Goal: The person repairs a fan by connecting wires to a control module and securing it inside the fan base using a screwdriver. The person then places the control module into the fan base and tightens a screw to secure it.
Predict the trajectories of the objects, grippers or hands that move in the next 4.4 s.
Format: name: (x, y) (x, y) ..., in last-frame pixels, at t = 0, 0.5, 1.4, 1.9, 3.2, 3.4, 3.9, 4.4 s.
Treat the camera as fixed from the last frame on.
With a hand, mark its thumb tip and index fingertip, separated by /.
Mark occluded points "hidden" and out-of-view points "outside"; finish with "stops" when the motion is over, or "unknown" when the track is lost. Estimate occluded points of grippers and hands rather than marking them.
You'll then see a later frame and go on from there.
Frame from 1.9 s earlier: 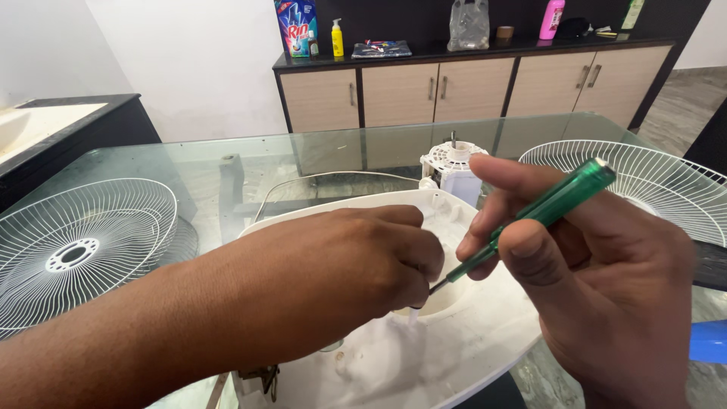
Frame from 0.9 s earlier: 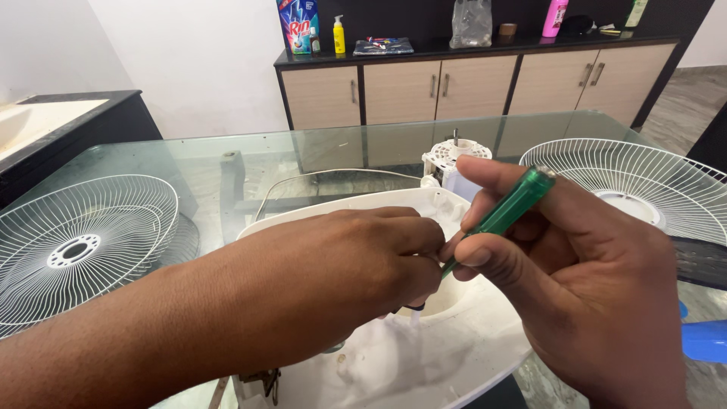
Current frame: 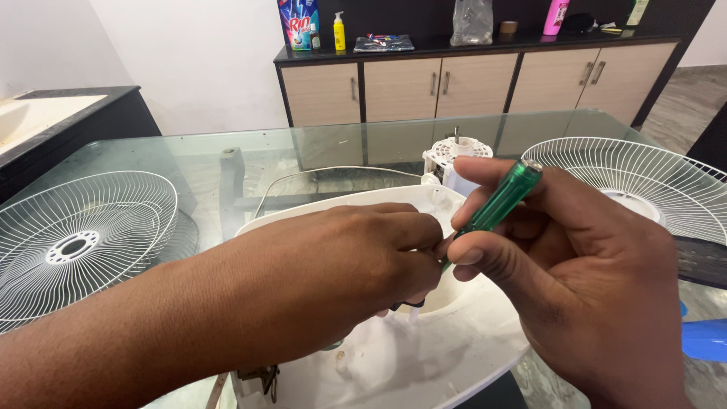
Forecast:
green screwdriver: (488, 216) (477, 217) (486, 231) (509, 243) (501, 359) (482, 382) (448, 367) (454, 364)
small black control module: (410, 303) (401, 303) (408, 308) (417, 319) (392, 332) (392, 342) (405, 340) (411, 347)
left hand: (397, 303)/(420, 292) (395, 314)/(423, 290) (398, 353)/(430, 289) (412, 367)/(437, 318) (394, 359)/(397, 313) (398, 367)/(396, 322) (405, 353)/(401, 324) (414, 360)/(411, 324)
right hand: (457, 239)/(467, 167) (444, 243)/(449, 174) (460, 249)/(467, 177) (478, 262)/(484, 187) (491, 356)/(492, 342) (474, 381)/(462, 367) (420, 351)/(436, 322) (424, 341)/(426, 326)

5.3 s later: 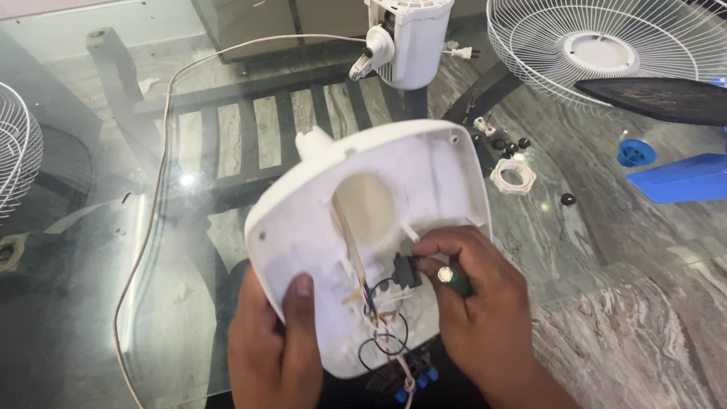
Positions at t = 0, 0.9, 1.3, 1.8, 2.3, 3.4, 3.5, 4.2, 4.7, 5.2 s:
green screwdriver: (454, 281) (424, 245) (414, 236) (435, 227) (438, 227) (413, 257) (411, 257) (397, 258) (390, 258) (387, 253)
white plastic fan base: (366, 244) (339, 260) (332, 242) (344, 208) (349, 204) (314, 223) (309, 225) (294, 230) stops
small black control module: (406, 270) (375, 254) (365, 247) (374, 234) (375, 227) (344, 246) (339, 248) (315, 247) stops
switch assembly with blue buttons: (403, 379) (441, 357) (372, 371) stops
left hand: (299, 275)/(293, 250) (341, 337)/(341, 311) (388, 360)/(393, 371) (378, 270)/(350, 210) (381, 248)/(361, 218) (358, 261)/(329, 229) (354, 262)/(321, 231) (325, 259)/(300, 227) (322, 253)/(299, 220) (318, 255)/(296, 214)
right hand: (436, 271)/(421, 247) (394, 237)/(389, 224) (376, 233)/(379, 222) (388, 222)/(395, 215) (391, 216)/(392, 201) (363, 239)/(366, 231) (358, 239)/(359, 232) (339, 241)/(345, 230) (336, 240)/(340, 226) (335, 236)/(338, 223)

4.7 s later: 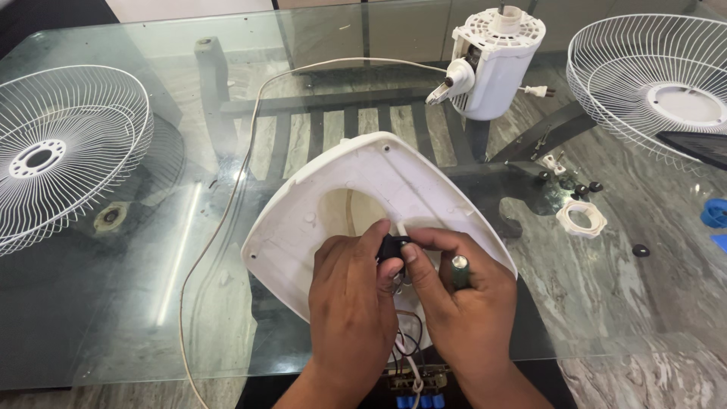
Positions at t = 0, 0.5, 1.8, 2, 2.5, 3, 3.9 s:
green screwdriver: (460, 273) (459, 268) (521, 319) (527, 337) (462, 308) (471, 304) (484, 307)
white plastic fan base: (377, 232) (377, 231) (376, 229) (379, 230) (379, 230) (382, 229) (392, 230)
small black control module: (393, 248) (393, 248) (399, 240) (400, 241) (401, 241) (404, 241) (417, 244)
left hand: (403, 256)/(385, 223) (398, 257)/(382, 217) (407, 258)/(386, 219) (407, 257)/(388, 219) (410, 258)/(389, 220) (414, 259)/(393, 220) (427, 263)/(407, 225)
right hand: (410, 248)/(415, 235) (411, 243)/(413, 231) (560, 279)/(492, 239) (499, 300)/(501, 281) (440, 300)/(453, 276) (443, 293)/(468, 264) (471, 307)/(494, 310)

